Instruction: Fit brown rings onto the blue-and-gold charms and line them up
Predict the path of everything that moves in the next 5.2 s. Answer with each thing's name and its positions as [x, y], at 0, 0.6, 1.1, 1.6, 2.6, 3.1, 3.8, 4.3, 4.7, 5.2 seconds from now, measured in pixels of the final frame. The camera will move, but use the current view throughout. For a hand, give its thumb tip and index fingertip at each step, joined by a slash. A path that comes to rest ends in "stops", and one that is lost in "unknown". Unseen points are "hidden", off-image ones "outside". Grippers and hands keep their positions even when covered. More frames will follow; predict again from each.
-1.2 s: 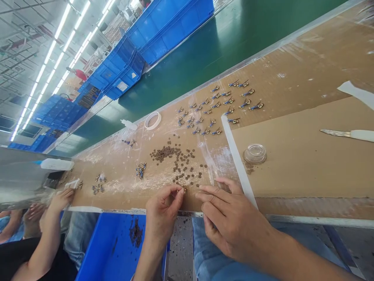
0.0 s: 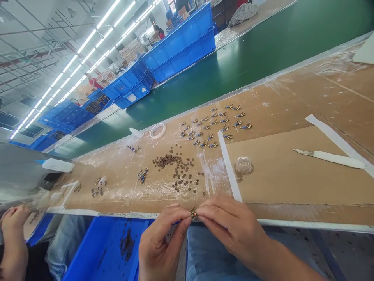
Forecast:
blue-and-gold charm: [193, 213] [194, 156] [244, 119] [259, 118] stops
blue-and-gold charm: hidden hidden hidden hidden hidden hidden hidden [140, 172] [162, 162] [221, 161]
left hand: [185, 221]/[191, 216] [192, 157]/[192, 160] [244, 116]/[243, 119] [177, 151]/[179, 155] [186, 202]/[191, 199] [188, 209]/[192, 203] [141, 172]/[141, 174] [139, 171]/[141, 171] [158, 165]/[159, 162] [219, 164]/[221, 162]
right hand: [202, 217]/[196, 217] [218, 209]/[208, 209] [218, 198]/[209, 204] [219, 207]/[207, 206] [215, 210]/[205, 207] [214, 210]/[205, 207] unknown

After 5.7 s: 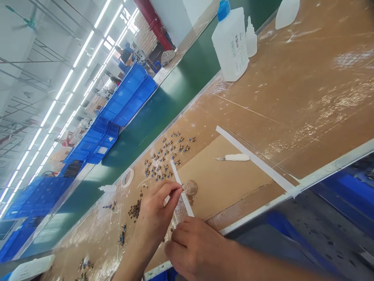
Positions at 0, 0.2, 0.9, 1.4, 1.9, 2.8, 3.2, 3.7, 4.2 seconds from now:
blue-and-gold charm: [183, 187] [184, 184] [156, 225] [161, 244] [162, 243] [163, 243] [163, 241] [163, 241] [158, 257]
left hand: [180, 188]/[182, 191] [181, 184]/[183, 187] [151, 230]/[152, 228] [158, 248]/[160, 248] [158, 249]/[161, 248] [160, 246]/[164, 247] [159, 246]/[163, 247] [160, 245]/[165, 245] [152, 265]/[152, 258]
right hand: [174, 255]/[179, 256] [173, 256]/[179, 256] [172, 253]/[169, 257] [170, 254]/[167, 256] [171, 254]/[168, 255] [171, 253]/[169, 253] [172, 253]/[169, 255] [171, 253]/[169, 255] [165, 256]/[162, 257]

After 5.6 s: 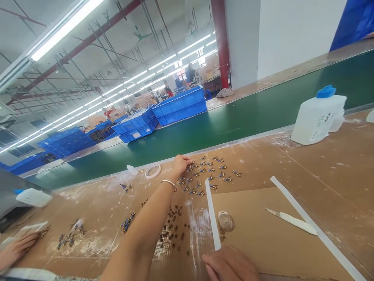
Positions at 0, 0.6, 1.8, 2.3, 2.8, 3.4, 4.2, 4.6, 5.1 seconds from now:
blue-and-gold charm: hidden hidden hidden hidden [136, 214] [192, 225] [227, 211] [232, 213] [201, 222]
left hand: [193, 156]/[190, 154] [145, 220]/[150, 218] [169, 274]/[177, 268] [129, 239]/[135, 235] [140, 211]/[140, 214] [190, 222]/[185, 219] [224, 211]/[225, 212] [229, 211]/[230, 215] [198, 224]/[199, 225]

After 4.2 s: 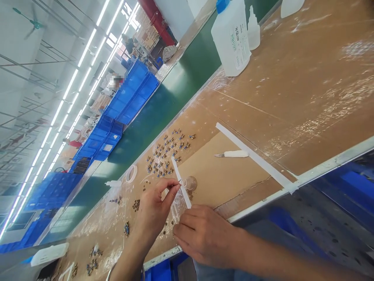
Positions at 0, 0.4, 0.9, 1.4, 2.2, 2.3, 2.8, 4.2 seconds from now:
blue-and-gold charm: [181, 183] [185, 182] [161, 205] [163, 236] [164, 236] [164, 235] [165, 233] [165, 254]
left hand: [177, 185]/[179, 185] [181, 183]/[184, 185] [158, 209]/[160, 209] [160, 240]/[162, 240] [161, 238]/[164, 239] [161, 238]/[164, 239] [162, 236]/[166, 237] [163, 263]/[160, 259]
right hand: [178, 235]/[184, 239] [179, 235]/[184, 238] [178, 236]/[179, 239] [177, 238]/[175, 239] [177, 237]/[177, 240] [177, 236]/[176, 239] [177, 236]/[177, 239] [167, 256]/[165, 258]

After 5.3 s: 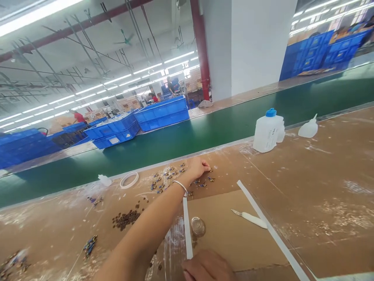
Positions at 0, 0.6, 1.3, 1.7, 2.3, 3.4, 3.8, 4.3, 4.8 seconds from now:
blue-and-gold charm: hidden hidden hidden hidden hidden [105, 246] [157, 238] [191, 221] [196, 217]
left hand: [211, 163]/[209, 162] [113, 246]/[116, 250] [98, 261]/[108, 254] [131, 275]/[136, 274] [119, 265]/[127, 262] [106, 249]/[109, 242] [155, 243]/[156, 238] [189, 227]/[191, 222] [192, 219]/[195, 220]
right hand: [195, 264]/[186, 272] outside/[180, 279] unknown

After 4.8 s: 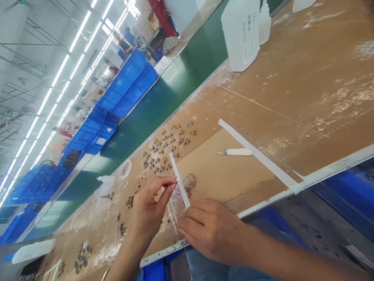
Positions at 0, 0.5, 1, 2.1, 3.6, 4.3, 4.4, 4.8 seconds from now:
blue-and-gold charm: [176, 180] [184, 179] [185, 177] [143, 240] [146, 242] [149, 238] stops
left hand: [173, 184]/[177, 183] [178, 183]/[182, 183] [181, 178]/[184, 178] [140, 245]/[143, 243] [144, 246]/[148, 243] stops
right hand: [183, 228]/[186, 232] [185, 227]/[190, 232] [185, 227]/[190, 232] [172, 246]/[168, 247] [160, 249]/[160, 255] [164, 249]/[162, 252] [163, 251]/[162, 253] [163, 247]/[162, 249]

